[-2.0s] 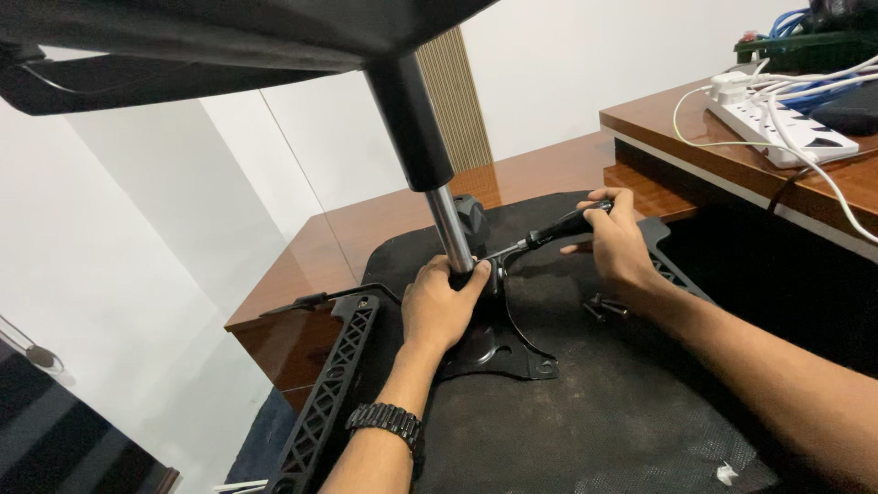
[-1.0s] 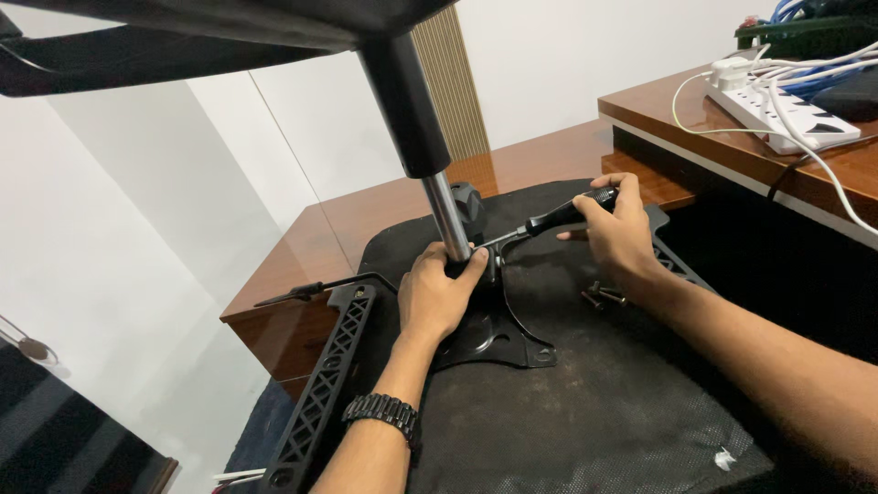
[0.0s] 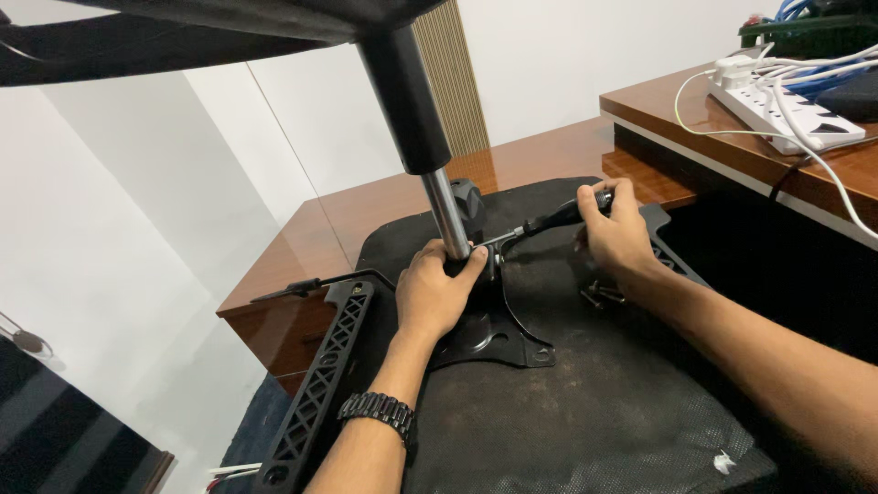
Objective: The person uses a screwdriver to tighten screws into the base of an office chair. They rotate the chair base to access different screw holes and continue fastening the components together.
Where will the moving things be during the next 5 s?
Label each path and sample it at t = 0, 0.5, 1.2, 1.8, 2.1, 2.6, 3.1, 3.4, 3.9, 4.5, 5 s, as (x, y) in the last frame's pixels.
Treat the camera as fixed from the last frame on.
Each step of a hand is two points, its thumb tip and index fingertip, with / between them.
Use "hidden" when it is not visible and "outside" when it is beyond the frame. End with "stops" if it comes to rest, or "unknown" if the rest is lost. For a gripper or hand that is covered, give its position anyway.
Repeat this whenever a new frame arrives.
right hand: (587, 201)/(596, 205) (581, 186)/(592, 193) (578, 204)/(591, 188) (585, 196)/(593, 189) (576, 197)/(589, 189) (581, 193)/(590, 196) (575, 195)/(589, 181) (581, 191)/(593, 196) (575, 204)/(592, 186) (574, 192)/(587, 188) (582, 194)/(594, 180)

